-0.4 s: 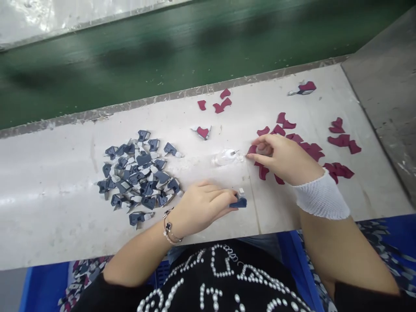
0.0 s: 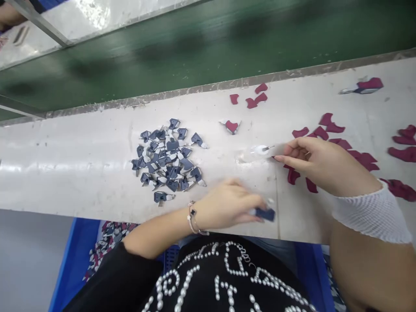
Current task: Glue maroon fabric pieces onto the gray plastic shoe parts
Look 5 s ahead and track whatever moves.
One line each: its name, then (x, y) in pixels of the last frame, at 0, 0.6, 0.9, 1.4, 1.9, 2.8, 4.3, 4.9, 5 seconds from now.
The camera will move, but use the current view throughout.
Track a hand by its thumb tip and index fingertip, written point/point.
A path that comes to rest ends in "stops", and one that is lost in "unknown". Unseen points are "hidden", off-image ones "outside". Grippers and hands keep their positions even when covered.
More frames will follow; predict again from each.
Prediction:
gray and white plastic shoe part: (264, 212) (262, 236) (211, 212) (242, 184) (246, 179) (248, 176) (249, 181) (251, 180) (253, 181)
maroon fabric piece: (278, 158) (287, 199) (291, 223) (279, 207) (259, 190) (249, 178) (250, 183) stops
left hand: (269, 226)/(263, 212) (263, 244)/(255, 226) (215, 222)/(211, 208) (247, 194)/(240, 183) (248, 187)/(243, 177) (252, 191)/(247, 178) (252, 195)/(252, 182) stops
right hand: (276, 156)/(287, 160) (291, 206)/(288, 197) (289, 215)/(278, 222) (273, 205)/(286, 217) (266, 196)/(251, 193) (255, 174)/(258, 181) (251, 177)/(253, 184) (257, 185)/(254, 180) (257, 188)/(251, 180)

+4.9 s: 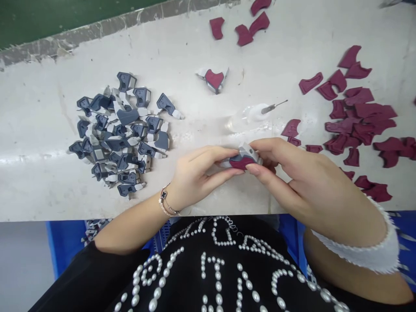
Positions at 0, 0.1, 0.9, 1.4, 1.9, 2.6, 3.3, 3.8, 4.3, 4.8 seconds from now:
gray and white plastic shoe part: (240, 159) (243, 160) (243, 168) (239, 171) (239, 170) (237, 163) (235, 175) (240, 190) (272, 281) outside
maroon fabric piece: (242, 163) (244, 165) (242, 175) hidden hidden (239, 168) (240, 181) (242, 192) hidden hidden
left hand: (243, 177)/(242, 156) (243, 177)/(242, 158) (242, 188)/(241, 170) (243, 186)/(233, 177) (240, 181)/(240, 174) (243, 180)/(245, 167) (244, 188)/(239, 181) (263, 219)/(238, 208) outside/(274, 307) outside
right hand: (248, 166)/(245, 157) (249, 170)/(241, 158) (248, 177)/(242, 170) (240, 180)/(239, 174) (239, 176)/(244, 173) (242, 165)/(243, 168) (248, 185)/(240, 183) (259, 202)/(247, 193) outside/(275, 302) outside

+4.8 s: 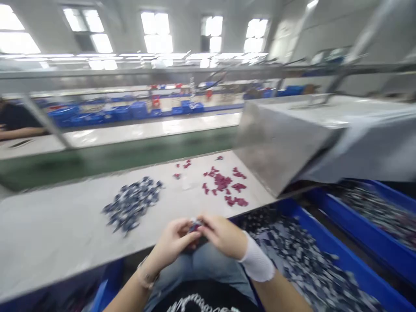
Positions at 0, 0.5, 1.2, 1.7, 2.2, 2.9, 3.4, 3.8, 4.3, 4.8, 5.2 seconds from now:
clear glue bottle with needle tip: (187, 182) (187, 182) (187, 182) (198, 171) (202, 170) (196, 172) (199, 176) (196, 176) stops
gray and white plastic shoe part: (195, 225) (193, 208) (189, 174) stops
gray and white plastic shoe part: (159, 185) (159, 185) (161, 181) (178, 180) (186, 190) (190, 194) stops
left hand: (204, 230)/(200, 233) (200, 214)/(198, 215) (160, 184)/(166, 182) (173, 173)/(175, 175) (186, 183)/(184, 189) (188, 195)/(188, 193) stops
right hand: (195, 230)/(193, 226) (191, 213)/(191, 211) (191, 177)/(193, 174) (197, 173)/(198, 168) (201, 174)/(198, 174) (193, 181)/(190, 174) (190, 185)/(196, 179) stops

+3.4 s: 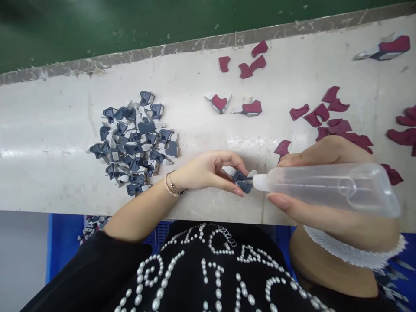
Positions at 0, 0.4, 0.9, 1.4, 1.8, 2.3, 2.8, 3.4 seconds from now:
clear glue bottle with needle tip: (328, 185) (309, 181) (307, 184) (304, 195) (311, 191) (308, 195) (321, 204) (335, 212)
right hand: (263, 193)/(297, 181) (252, 188)/(287, 180) (250, 190)/(281, 180) (249, 200)/(280, 189) (253, 192)/(286, 185) (253, 197)/(285, 186) (263, 198)/(291, 195) (277, 209)/(300, 200)

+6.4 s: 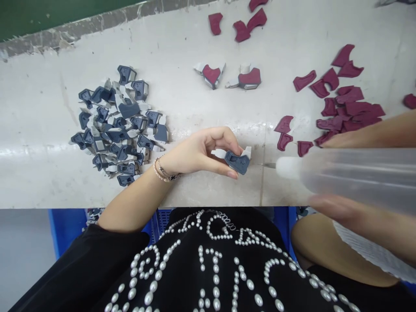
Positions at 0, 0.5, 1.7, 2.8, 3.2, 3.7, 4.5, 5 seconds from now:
clear glue bottle with needle tip: (351, 147) (366, 117) (241, 117) stops
gray and white plastic shoe part: (237, 161) (237, 162) (239, 160) (237, 154) (237, 154) (241, 151) (246, 163) (245, 164)
maroon fabric piece: (284, 125) (284, 125) (278, 125) (279, 146) (283, 156) (258, 171) (246, 164) (244, 164)
left hand: (235, 185)/(235, 155) (237, 184)/(236, 155) (244, 176)/(235, 156) (243, 169)/(235, 151) (244, 169)/(231, 151) (249, 166)/(237, 152) (250, 176)/(247, 164) (249, 178)/(248, 165)

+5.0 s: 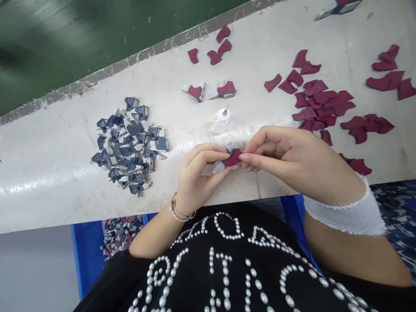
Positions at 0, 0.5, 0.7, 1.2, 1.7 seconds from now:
left hand: (236, 169)/(230, 157) (240, 180)/(232, 161) (241, 181)/(233, 163) (241, 176)/(232, 163) (240, 181)/(228, 159)
right hand: (237, 158)/(245, 160) (238, 158)/(236, 164) (238, 160)/(239, 166) (237, 152)/(239, 164) (240, 164)/(244, 168)

